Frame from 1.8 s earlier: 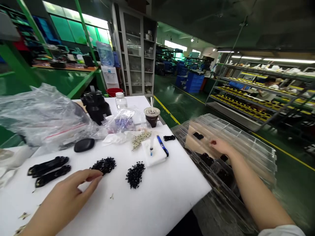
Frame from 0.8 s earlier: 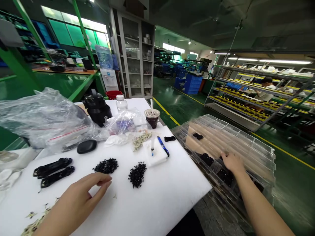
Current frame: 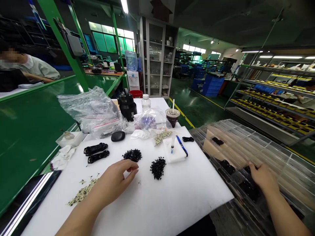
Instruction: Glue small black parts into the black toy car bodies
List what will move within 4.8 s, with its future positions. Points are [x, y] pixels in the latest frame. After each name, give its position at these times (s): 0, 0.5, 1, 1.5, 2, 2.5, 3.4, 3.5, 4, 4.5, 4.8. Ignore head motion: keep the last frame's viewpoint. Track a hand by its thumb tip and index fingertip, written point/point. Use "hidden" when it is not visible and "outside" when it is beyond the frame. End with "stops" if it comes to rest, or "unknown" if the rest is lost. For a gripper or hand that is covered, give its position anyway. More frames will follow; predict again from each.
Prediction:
black toy car body: hidden [234, 155] [134, 216] [137, 215] [132, 204] [125, 207] [134, 200] [134, 201] [133, 197] [130, 202] [130, 201]
black toy car body: hidden [248, 155] [213, 168] [176, 181] [166, 192] [150, 210] [146, 219] [144, 217] [136, 217] stops
glue syringe with blue tip: [172, 144] [172, 144] [172, 144] [172, 144] [172, 144] [172, 144] [172, 144] [174, 144] [145, 160] [136, 176] [135, 177]
left hand: [138, 168]/[138, 171] [133, 164]/[135, 164] outside/[116, 212] [134, 220]/[136, 201] [136, 207]/[126, 195] [128, 215]/[126, 193] [143, 230]/[137, 215] [140, 230]/[137, 217] [126, 228]/[133, 210] [128, 228]/[134, 210] [129, 228]/[135, 210]
right hand: [249, 161]/[257, 168] [240, 154]/[238, 155] [148, 223]/[136, 206] [179, 183]/[174, 169] [170, 197]/[160, 197] [160, 229]/[152, 201] [173, 145]/[176, 135] [171, 139]/[174, 131] [150, 144]/[143, 169] [128, 164]/[135, 187] [127, 165]/[134, 187]

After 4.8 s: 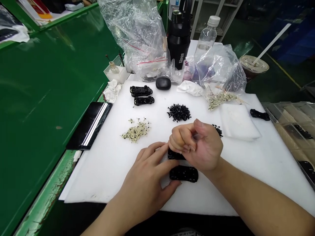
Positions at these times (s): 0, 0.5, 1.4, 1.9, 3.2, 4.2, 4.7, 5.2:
glue syringe with blue tip: [195, 137] [192, 137] [194, 138] [195, 138] [237, 152] [195, 148] stops
right hand: [195, 118]/[199, 150] [190, 120]/[195, 150] [190, 123]/[196, 152] [188, 124]/[196, 152] [276, 117]/[220, 161] [202, 128]/[199, 161] [198, 133]/[200, 163] [196, 134]/[198, 164]

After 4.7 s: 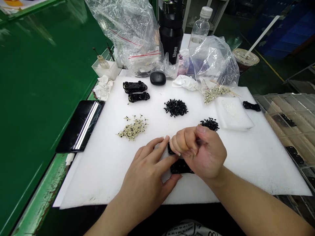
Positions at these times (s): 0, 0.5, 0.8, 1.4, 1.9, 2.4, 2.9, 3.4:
black toy car body: [171, 149] [171, 149] [170, 149] [180, 144] stops
glue syringe with blue tip: [198, 141] [197, 140] [195, 141] [291, 113] [247, 150] [212, 157] [205, 159] [207, 159]
right hand: [197, 125]/[200, 154] [196, 126]/[199, 156] [194, 128]/[198, 158] outside/[289, 121] outside/[248, 164] [217, 138]/[215, 173] [207, 141]/[209, 173] [209, 141]/[209, 173]

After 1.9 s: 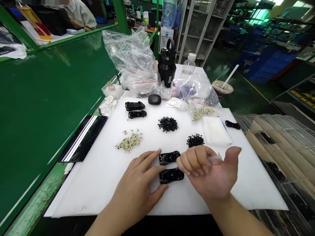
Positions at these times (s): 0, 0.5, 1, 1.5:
glue syringe with blue tip: [212, 160] [190, 166] [185, 168] [186, 168]
right hand: [248, 142]/[214, 172] [193, 150]/[192, 179] [186, 153]/[188, 179] [188, 153]/[188, 180]

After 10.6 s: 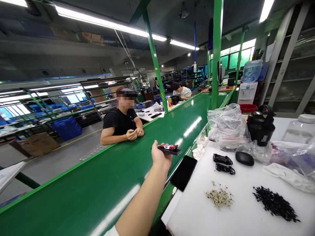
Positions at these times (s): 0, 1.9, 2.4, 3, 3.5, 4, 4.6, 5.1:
red and white model car on black base: [169, 148] [170, 146] [171, 148] [200, 165] [227, 180] [230, 180] [239, 194] [242, 199]
left hand: [157, 141]/[162, 141] [154, 138]/[159, 143] [156, 136]/[158, 142] [185, 147]/[185, 154] [204, 155]/[211, 157] [207, 156]/[214, 164] [233, 198]/[237, 180] [233, 196]/[234, 175]

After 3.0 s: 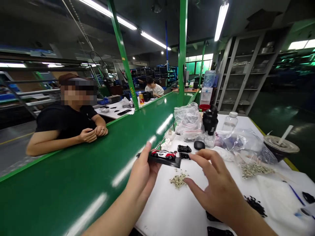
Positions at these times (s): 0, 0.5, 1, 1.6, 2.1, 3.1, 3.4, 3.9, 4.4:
red and white model car on black base: [163, 157] [182, 165] [185, 165] [189, 174] [191, 178] [196, 181] [199, 176] [198, 179] [196, 172]
left hand: [150, 142]/[149, 149] [167, 147]/[172, 148] [170, 148]/[175, 154] [185, 178]/[190, 163] [185, 177]/[188, 160] [188, 179]/[192, 162] [184, 183]/[186, 175] [178, 180]/[186, 182] [185, 166]/[183, 156]
right hand: [195, 176]/[194, 159] [203, 169]/[201, 167] [206, 166]/[202, 170] [203, 175]/[202, 179] [205, 175]/[205, 178] [211, 178]/[208, 183] [220, 180]/[219, 187] [221, 186]/[216, 187] [209, 163]/[218, 172]

